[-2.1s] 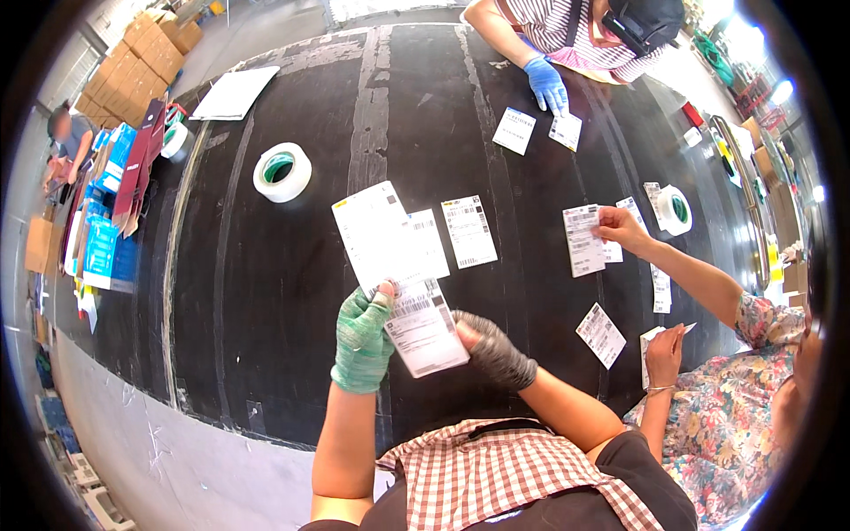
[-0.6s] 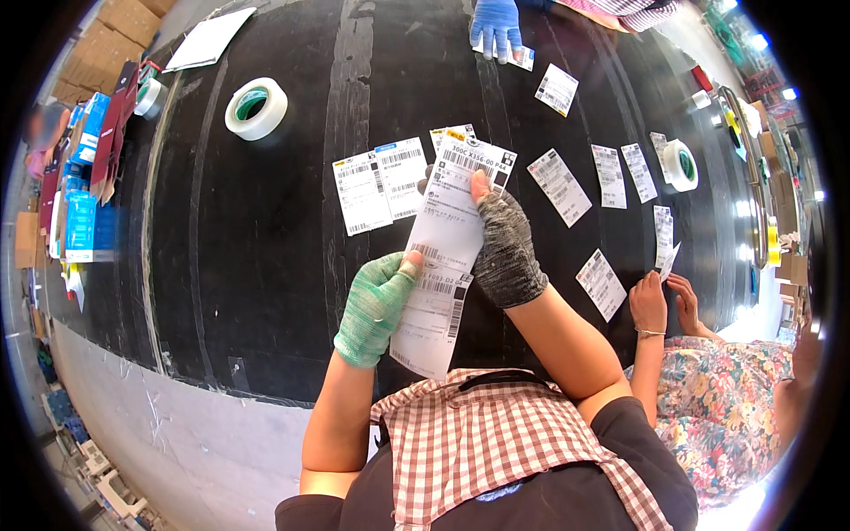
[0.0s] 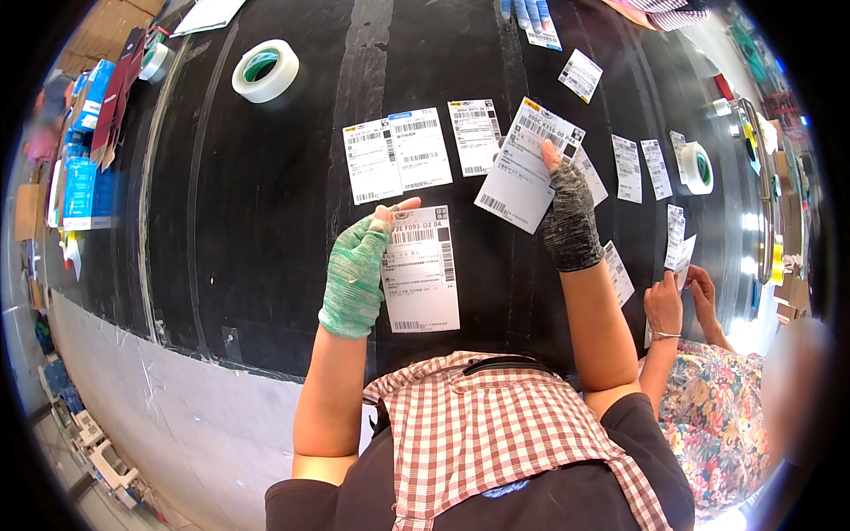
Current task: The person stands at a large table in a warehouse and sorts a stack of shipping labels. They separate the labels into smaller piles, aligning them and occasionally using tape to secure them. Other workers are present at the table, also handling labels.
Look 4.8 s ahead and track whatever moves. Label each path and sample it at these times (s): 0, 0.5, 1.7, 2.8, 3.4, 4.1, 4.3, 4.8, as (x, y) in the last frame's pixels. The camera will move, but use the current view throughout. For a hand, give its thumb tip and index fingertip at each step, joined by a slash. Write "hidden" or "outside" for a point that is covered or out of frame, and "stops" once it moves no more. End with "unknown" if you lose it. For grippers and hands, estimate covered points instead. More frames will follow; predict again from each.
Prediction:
white shipping label with yellow logo: (372, 162) (372, 162) (372, 162) (370, 157) (361, 144) stops
white shipping label with yellow logo: (475, 137) (475, 137) (475, 137) (475, 137) (475, 137) (442, 73) (448, 19) (432, 14)
white shipping label with yellow logo: (529, 165) (542, 193) (467, 239) (511, 192) (500, 148) (288, 230) (298, 224) (293, 223)
white shipping label with yellow logo: (421, 268) (421, 261) (424, 180) (421, 142) stops
left hand: (385, 209)/(417, 206) (387, 206)/(415, 201) (400, 219)/(403, 205) (388, 196)/(353, 170) (410, 212)/(380, 197) (292, 251)/(286, 247) (299, 248)/(292, 243) (300, 246)/(296, 246)
right hand: (550, 144)/(521, 144) (547, 172)/(519, 185) (471, 229)/(457, 220) (515, 174)/(507, 173) (498, 142)/(496, 132) (453, 151)/(471, 107) (437, 61)/(459, 44) (424, 69)/(430, 43)

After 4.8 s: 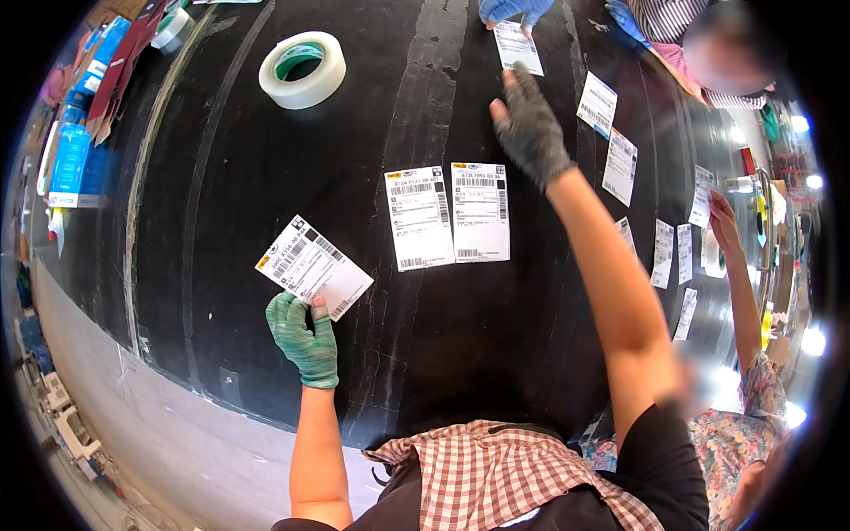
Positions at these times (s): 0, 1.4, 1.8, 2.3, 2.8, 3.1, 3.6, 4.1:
white shipping label with yellow logo: (313, 268) (424, 250) (456, 242) (473, 238) (493, 235) (549, 107) (557, 46) (564, 41)
left hand: (320, 297)/(315, 295) (395, 282)/(379, 277) (395, 274)/(386, 246) (408, 280)/(399, 252) (406, 278)/(396, 252) (397, 268)/(375, 233) (322, 142)/(314, 129) (334, 109)/(338, 109)
right hand: (494, 111)/(506, 81) (450, 299)/(449, 286) (475, 293)/(476, 282) (488, 290)/(489, 280) (508, 285)/(510, 277) (549, 161)/(551, 146) (527, 77)/(540, 68) (529, 66)/(548, 57)

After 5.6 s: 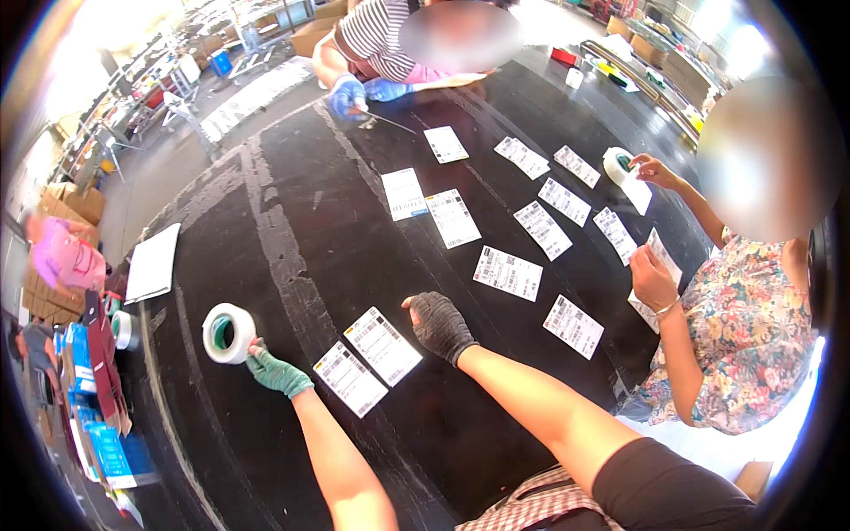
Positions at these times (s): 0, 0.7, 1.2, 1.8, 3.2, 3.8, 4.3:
left hand: (250, 351)/(254, 341) (328, 477)/(313, 470) (405, 489)/(408, 471) (421, 497)/(431, 478) (428, 481)/(436, 458) (421, 476)/(424, 455) (421, 480)/(426, 460)
right hand: (415, 311)/(410, 306) (533, 414)/(526, 408) (594, 386)/(592, 387) stops

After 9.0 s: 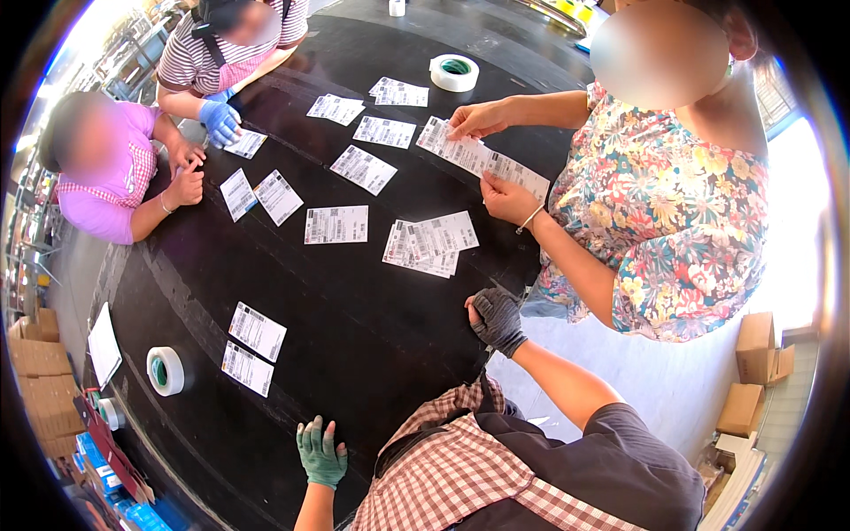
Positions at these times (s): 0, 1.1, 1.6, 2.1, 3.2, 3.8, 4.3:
white barcode shipping label: (449, 143) (449, 143) (449, 143) (449, 143) (240, 254) (236, 243) (236, 243)
right hand: (474, 308)/(474, 307) (474, 309)/(473, 307) (476, 307)/(475, 305) (476, 304)/(476, 302) (251, 256)/(239, 231) (442, 329)/(430, 324) (482, 322)/(477, 314)

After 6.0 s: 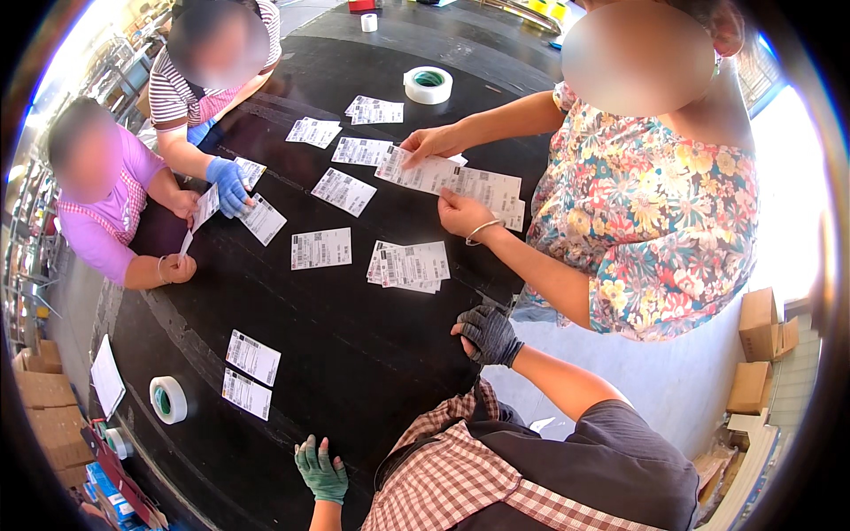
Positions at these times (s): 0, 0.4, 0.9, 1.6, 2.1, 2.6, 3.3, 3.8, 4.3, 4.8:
long strip of shipping labels: (478, 187) (478, 187) (478, 187) (478, 187) (478, 187) (376, 229) (344, 187) (256, 269) (202, 435) (305, 423)
white shipping label with red logo: (405, 167) (405, 167) (405, 167) (405, 167) (405, 167) (336, 238) (281, 178) (149, 225) (41, 291) (299, 292)
right hand: (468, 338)/(457, 331) (464, 332)/(455, 329) (466, 334)/(455, 329) (464, 334)/(454, 328) (451, 346)/(442, 342) (326, 247)/(318, 207) (282, 192)/(283, 187) (137, 253)/(158, 221) unknown

